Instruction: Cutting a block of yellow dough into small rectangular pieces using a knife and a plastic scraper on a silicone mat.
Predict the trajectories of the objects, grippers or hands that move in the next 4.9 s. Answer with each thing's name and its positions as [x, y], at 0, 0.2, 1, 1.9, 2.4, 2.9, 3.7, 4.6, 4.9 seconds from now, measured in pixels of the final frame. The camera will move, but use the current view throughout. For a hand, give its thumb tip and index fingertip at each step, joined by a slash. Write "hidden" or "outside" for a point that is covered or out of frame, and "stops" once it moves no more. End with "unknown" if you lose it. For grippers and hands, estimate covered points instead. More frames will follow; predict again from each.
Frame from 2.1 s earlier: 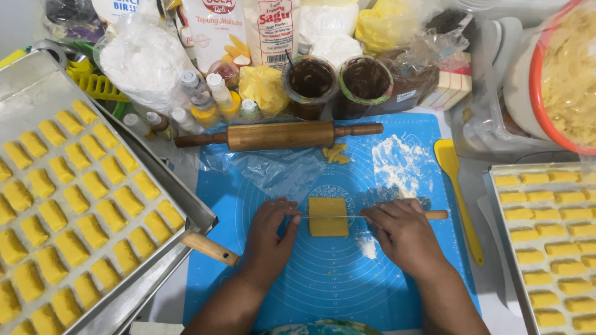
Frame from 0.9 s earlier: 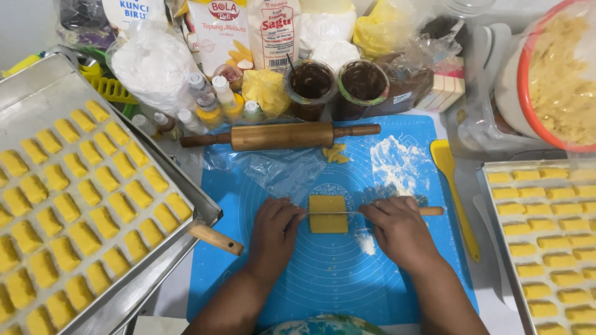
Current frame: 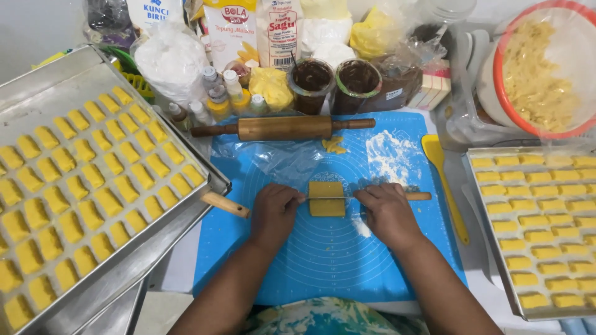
kitchen knife with wooden handle: [366, 197] [366, 206] [410, 222] [410, 222] [407, 207] [414, 202] [399, 221] [385, 203] [385, 203]
yellow silicone spatula: [445, 184] [445, 184] [445, 184] [445, 184] [445, 184] [445, 184] [445, 184] [442, 180] [405, 184]
left hand: [301, 195]/[303, 197] [300, 196]/[302, 197] [293, 189]/[295, 181] [296, 194]/[301, 181] [291, 192]/[292, 172] [291, 191]/[293, 173] [291, 192]/[295, 178] stops
right hand: [367, 201]/[355, 199] [367, 201]/[355, 199] [391, 207]/[396, 201] [388, 217]/[391, 188] [385, 205]/[383, 177] [393, 199]/[396, 178] [389, 199]/[384, 183] [443, 204]/[444, 178] [417, 203]/[411, 179]

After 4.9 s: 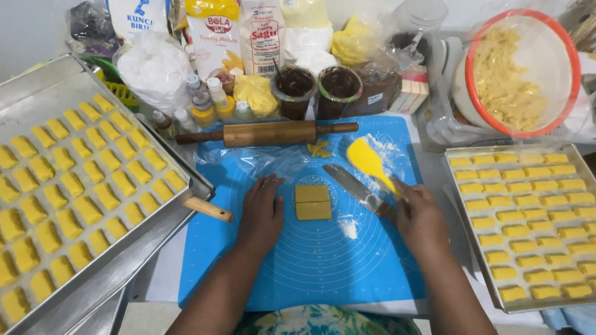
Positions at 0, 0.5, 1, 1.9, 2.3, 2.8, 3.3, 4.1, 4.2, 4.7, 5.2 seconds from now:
yellow silicone spatula: [389, 184] [378, 189] [373, 188] [357, 192] [356, 193] [346, 181] [346, 175] [354, 182] [356, 182] [359, 185] [361, 187]
rectangular yellow dough piece: [312, 194] [312, 194] [312, 194] [311, 193] [312, 193] [305, 183] [307, 178] [311, 180] [312, 179] [320, 182] [318, 181]
left hand: [278, 196]/[282, 181] [276, 196]/[282, 181] [275, 196]/[282, 181] [273, 195]/[281, 181] [271, 194]/[278, 179] [267, 194]/[265, 173] [273, 194]/[279, 185] [273, 187]/[279, 170] [288, 189]/[295, 172] [327, 191]/[323, 169] [327, 186]/[320, 165]
right hand: [400, 201]/[393, 178] [383, 194]/[373, 180] [378, 194]/[366, 183] [358, 195]/[344, 188] [356, 195]/[349, 188] [351, 183]/[337, 174] [349, 177]/[334, 169] [357, 185]/[346, 177] [359, 186]/[350, 178] stops

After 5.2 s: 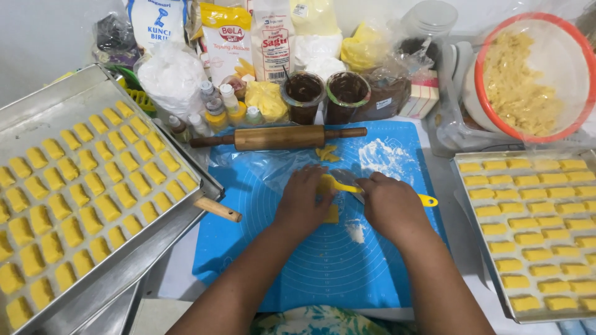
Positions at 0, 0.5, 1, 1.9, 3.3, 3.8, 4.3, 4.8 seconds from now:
yellow silicone spatula: [368, 192] [365, 181] [362, 185] [390, 186] [393, 227] [368, 225] [364, 224] [360, 227]
rectangular yellow dough piece: [325, 185] [322, 165] [309, 175] hidden [312, 185] stops
rectangular yellow dough piece: [331, 214] [331, 214] [331, 214] [331, 214] [331, 214] [320, 214] [318, 215] [314, 212]
left hand: [334, 190]/[327, 170] [288, 165]/[300, 170] [279, 163]/[305, 159] [311, 174]/[311, 157] [320, 241]/[298, 201] [320, 239]/[298, 200] [295, 219]/[281, 193] [285, 207]/[311, 198]
right hand: [368, 194]/[359, 185] [374, 188]/[365, 177] [366, 191]/[362, 181] [395, 196]/[395, 186] [396, 230]/[390, 213] [370, 228]/[364, 220] [362, 231]/[358, 220] [359, 232]/[356, 218]

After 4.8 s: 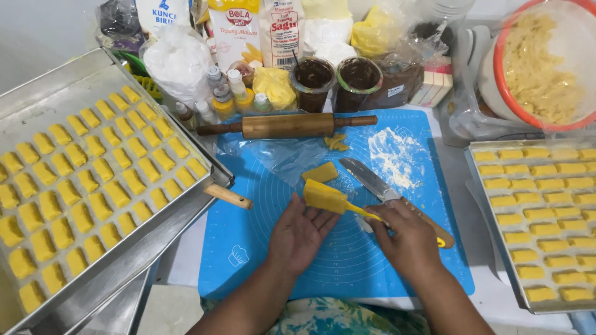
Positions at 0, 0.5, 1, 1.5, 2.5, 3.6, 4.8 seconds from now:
yellow silicone spatula: [371, 216] [368, 210] [392, 211] [390, 228] [369, 228] [398, 235] [360, 173]
left hand: [294, 195]/[319, 186] [310, 195]/[323, 181] [332, 207]/[332, 196] [328, 214]/[314, 187] [338, 223]/[313, 192] [309, 203]/[304, 175] [307, 189]/[311, 182]
right hand: [369, 220]/[366, 207] [371, 220]/[370, 206] [395, 218]/[396, 197] [391, 241]/[390, 218] [374, 249]/[370, 220] [403, 250]/[398, 223] [368, 174]/[353, 171]

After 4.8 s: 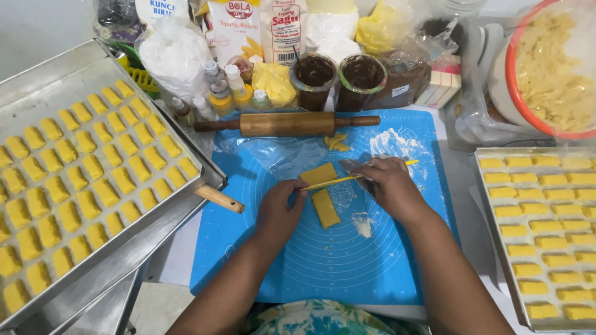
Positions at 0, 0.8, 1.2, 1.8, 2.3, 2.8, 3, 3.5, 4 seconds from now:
yellow silicone spatula: [358, 177] [361, 182] [362, 185] [377, 213] [352, 241] [400, 211] [423, 200] [399, 270] [381, 280]
left hand: [302, 191]/[307, 184] [305, 197]/[310, 193] [306, 198]/[310, 195] [324, 233]/[302, 198] [350, 244]/[310, 203] [323, 226]/[310, 194] [306, 209]/[313, 189] [329, 244]/[307, 204] [333, 244]/[311, 206]
right hand: [366, 177]/[351, 174] [372, 184]/[354, 180] [374, 185]/[355, 182] [386, 224]/[374, 206] [356, 263]/[353, 238] [403, 233]/[403, 203] [424, 216]/[425, 191] [408, 277]/[395, 254] [385, 284]/[374, 264]

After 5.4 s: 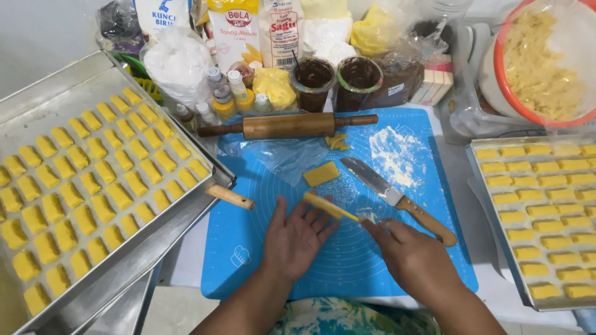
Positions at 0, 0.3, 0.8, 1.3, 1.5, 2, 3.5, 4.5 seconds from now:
yellow silicone spatula: [363, 221] [370, 218] [402, 200] [421, 199] stops
rectangular yellow dough piece: [323, 206] [318, 213] [321, 213] [334, 214] [336, 215] [335, 204] [332, 208] [332, 208]
left hand: [280, 196]/[319, 190] [278, 191]/[321, 183] [279, 191]/[323, 182] [317, 200]/[333, 183] [324, 202]/[334, 183] [326, 208]/[327, 184] [338, 237]/[306, 201] [349, 243]/[312, 203]
right hand: [384, 245]/[365, 218] [387, 238]/[373, 215] [415, 219]/[406, 193] [361, 217]/[352, 206] [347, 215]/[340, 209] [344, 201]/[343, 193] [381, 210]/[390, 180] [353, 227]/[349, 197]

